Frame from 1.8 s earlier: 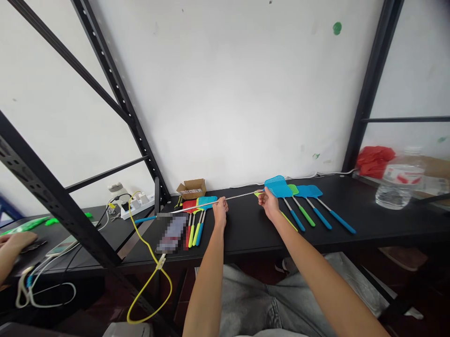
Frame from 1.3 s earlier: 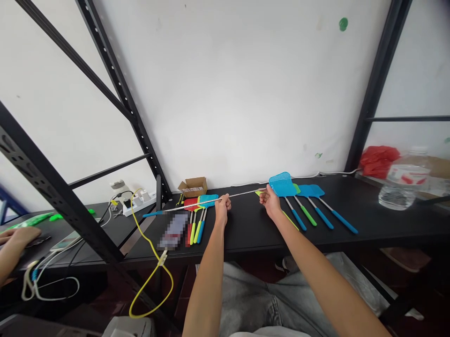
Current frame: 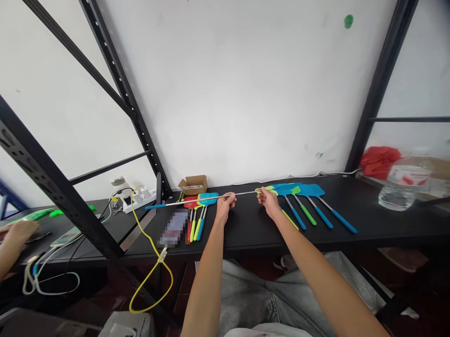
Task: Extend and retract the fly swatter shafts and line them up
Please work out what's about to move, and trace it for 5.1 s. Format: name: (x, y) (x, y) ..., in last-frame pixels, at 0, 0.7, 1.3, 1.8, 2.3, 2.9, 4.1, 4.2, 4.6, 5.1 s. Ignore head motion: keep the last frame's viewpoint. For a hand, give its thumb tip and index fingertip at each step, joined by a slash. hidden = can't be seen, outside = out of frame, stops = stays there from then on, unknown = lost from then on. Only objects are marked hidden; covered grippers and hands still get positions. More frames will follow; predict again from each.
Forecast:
blue telescopic fly swatter: (225, 196) (224, 198) (222, 200) (222, 200) (222, 200) (222, 200) (225, 199) (225, 199) (234, 198) (245, 195)
left hand: (235, 194)/(235, 196) (231, 194)/(233, 197) (230, 194)/(233, 197) (231, 194)/(233, 197) (231, 194)/(233, 197) (232, 194)/(234, 197) (222, 191)/(227, 199) (218, 191)/(225, 200) (227, 191)/(234, 202) (229, 191)/(234, 203)

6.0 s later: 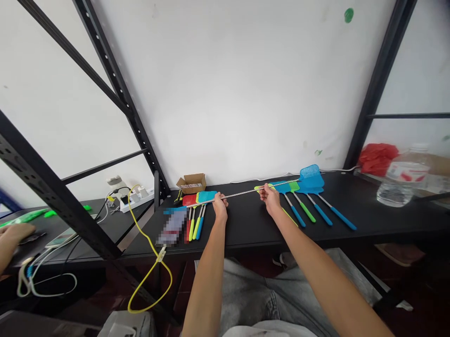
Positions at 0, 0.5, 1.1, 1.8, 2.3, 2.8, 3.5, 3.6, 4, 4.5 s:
blue telescopic fly swatter: (243, 193) (243, 193) (234, 195) (217, 199) (214, 200) (215, 200) (212, 205) (211, 205) (235, 192) (233, 197)
left hand: (220, 192)/(221, 200) (216, 194)/(217, 201) (225, 190)/(223, 201) (223, 190)/(220, 200) (218, 192)/(216, 202) (221, 192)/(219, 202) (235, 192)/(232, 203) (237, 191)/(233, 203) (212, 192)/(218, 203) (213, 194)/(219, 202)
right hand: (265, 182)/(260, 188) (271, 180)/(266, 187) (257, 186)/(255, 193) (254, 190)/(249, 192) (278, 179)/(269, 183) (277, 182)/(268, 182) (260, 184)/(251, 189) (262, 183)/(254, 190) (284, 184)/(274, 188) (283, 184)/(273, 190)

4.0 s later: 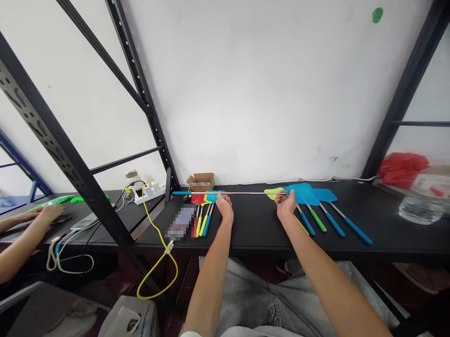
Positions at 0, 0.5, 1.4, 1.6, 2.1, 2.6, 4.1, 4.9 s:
blue telescopic fly swatter: (243, 193) (241, 197) (242, 198) (252, 196) (252, 196) (251, 196) (253, 194) (271, 192)
left hand: (220, 191)/(226, 202) (222, 193)/(227, 201) (242, 190)/(240, 203) (226, 189)/(231, 201) (227, 191)/(231, 202) unknown
right hand: (295, 188)/(283, 192) (293, 188)/(283, 194) (275, 186)/(265, 191) (286, 187)/(275, 190) (284, 186)/(272, 192) (273, 187)/(263, 193) (275, 188)/(264, 191) (268, 188)/(266, 193)

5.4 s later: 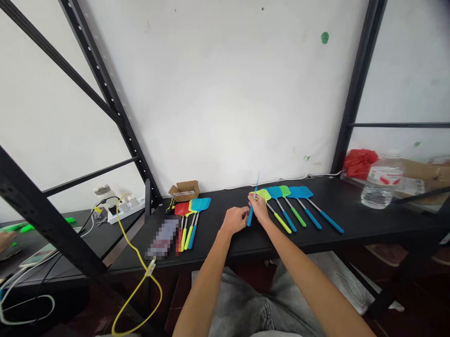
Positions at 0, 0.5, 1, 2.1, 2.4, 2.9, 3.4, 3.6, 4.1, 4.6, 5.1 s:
blue telescopic fly swatter: (254, 199) (252, 204) (260, 207) stops
blue telescopic fly swatter: (196, 221) (196, 221) (196, 221) (231, 200) (244, 194) (243, 200) (244, 199) (253, 195) (249, 193) (252, 196) (253, 196)
left hand: (246, 216)/(248, 218) (241, 211)/(245, 212) (227, 209)/(229, 207) (234, 190)/(235, 195) (246, 195)/(248, 196) (245, 201)/(242, 200) (244, 202)/(242, 202) (243, 204)/(241, 204) (237, 204)/(237, 200) (240, 204)/(239, 205) (229, 206)/(228, 206)
right hand: (249, 194)/(248, 195) (251, 203)/(251, 198) (259, 206)/(260, 207) (243, 203)/(239, 203) (245, 190)/(243, 193) (245, 194)/(245, 195) (248, 191)/(249, 194) (262, 183)/(265, 187) (260, 184)/(258, 186) (255, 190)/(253, 195) (273, 182)/(269, 189)

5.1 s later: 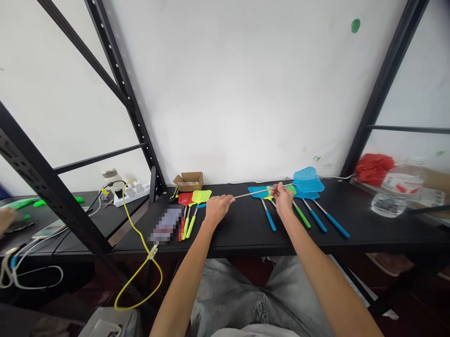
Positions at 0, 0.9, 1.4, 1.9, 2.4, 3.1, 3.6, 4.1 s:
blue telescopic fly swatter: (259, 192) (257, 193) (262, 191) (264, 189) (254, 191) (252, 191) (249, 191) (233, 193)
left hand: (233, 200)/(232, 200) (231, 199)/(230, 198) (220, 196)/(221, 196) (213, 193)/(216, 189) (224, 193)/(227, 202) (208, 192)/(207, 203) stops
right hand: (280, 180)/(275, 187) (261, 188)/(258, 194) (272, 186)/(268, 190) (276, 185)/(271, 189) (271, 185)/(269, 188) (278, 183)/(275, 188) (279, 183)/(275, 188) (274, 184)/(268, 187)

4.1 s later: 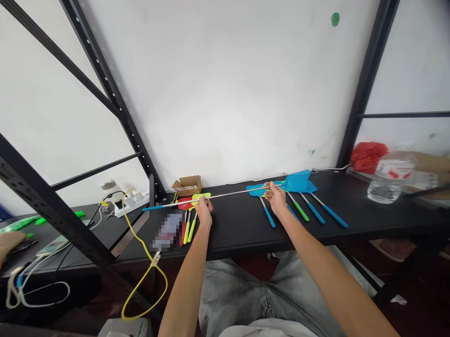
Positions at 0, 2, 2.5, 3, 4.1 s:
blue telescopic fly swatter: (231, 194) (220, 196) (214, 197) (221, 198) (230, 200)
left hand: (205, 195)/(205, 205) (210, 197)/(209, 204) (210, 197)/(209, 204) (214, 196)/(214, 205) (202, 198)/(207, 208)

